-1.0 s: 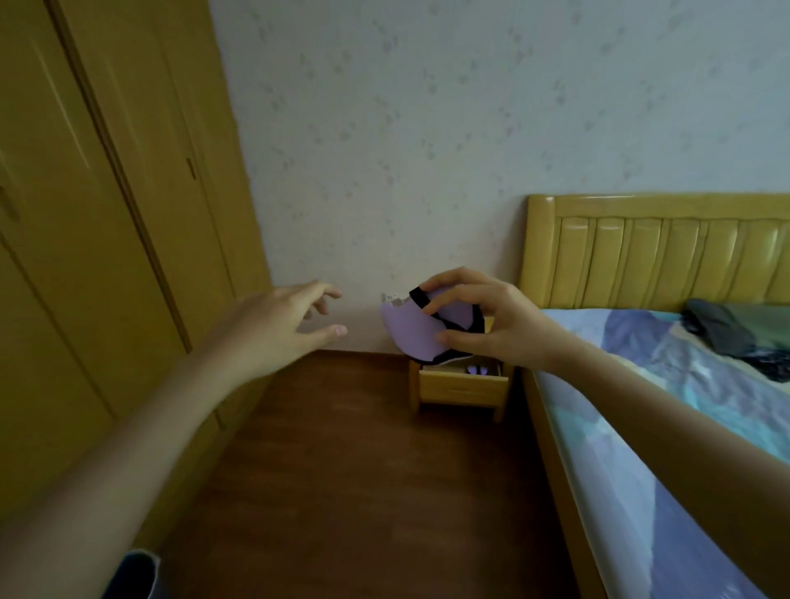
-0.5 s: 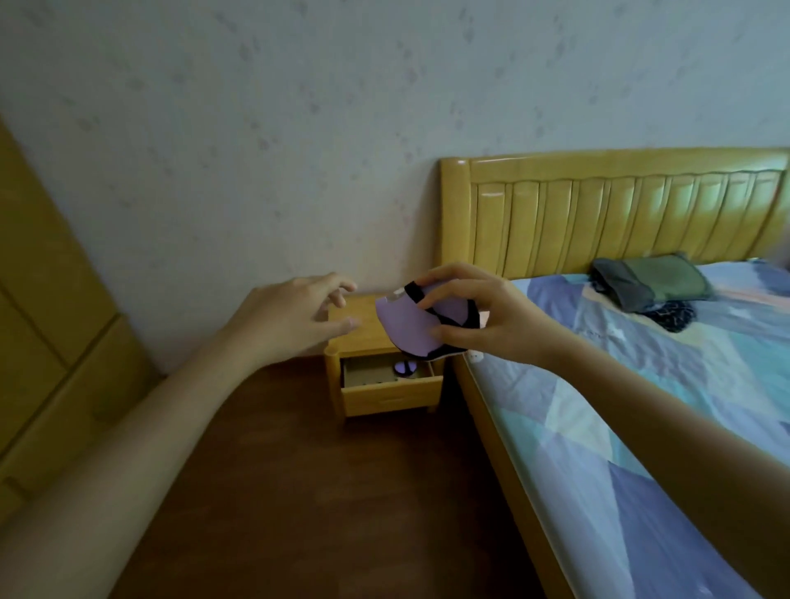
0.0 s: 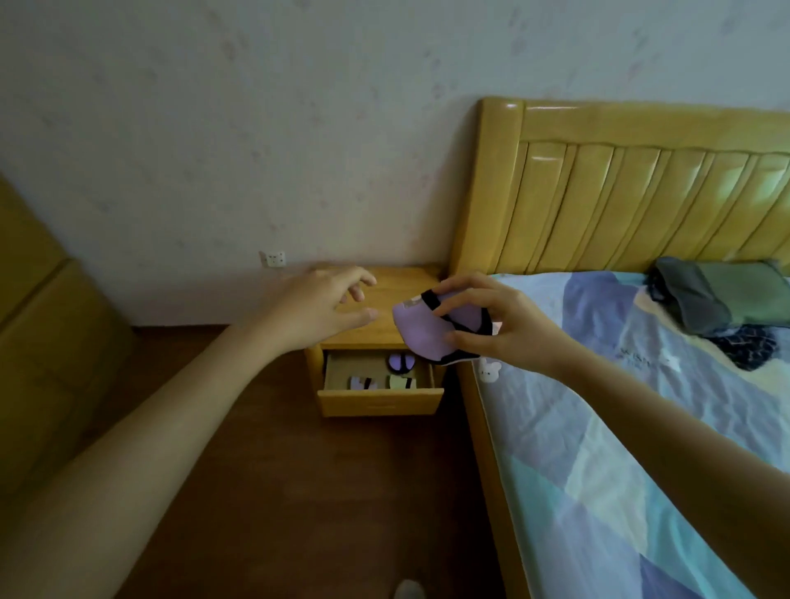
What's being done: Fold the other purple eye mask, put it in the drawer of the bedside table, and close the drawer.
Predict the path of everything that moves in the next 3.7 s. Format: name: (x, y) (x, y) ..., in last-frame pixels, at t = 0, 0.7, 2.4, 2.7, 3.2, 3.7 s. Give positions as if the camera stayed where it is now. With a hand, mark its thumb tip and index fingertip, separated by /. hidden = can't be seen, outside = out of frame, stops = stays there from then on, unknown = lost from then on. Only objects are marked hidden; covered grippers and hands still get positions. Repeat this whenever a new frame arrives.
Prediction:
purple eye mask with black strap: (438, 329) (367, 314) (368, 361) (362, 357) (362, 357) hidden
wooden bedside table drawer: (380, 393) (380, 393) (380, 393) (380, 393) (382, 391) (382, 374)
left hand: (381, 309)/(378, 283) (365, 311)/(364, 315) (368, 367)/(368, 358) (377, 374)/(376, 353) (376, 396)/(377, 354) (372, 372)/(376, 340)
right hand: (448, 335)/(435, 313) (374, 322)/(367, 314) (372, 368)/(370, 361) (384, 372)/(378, 361) (387, 391)/(382, 364) (397, 378)/(387, 342)

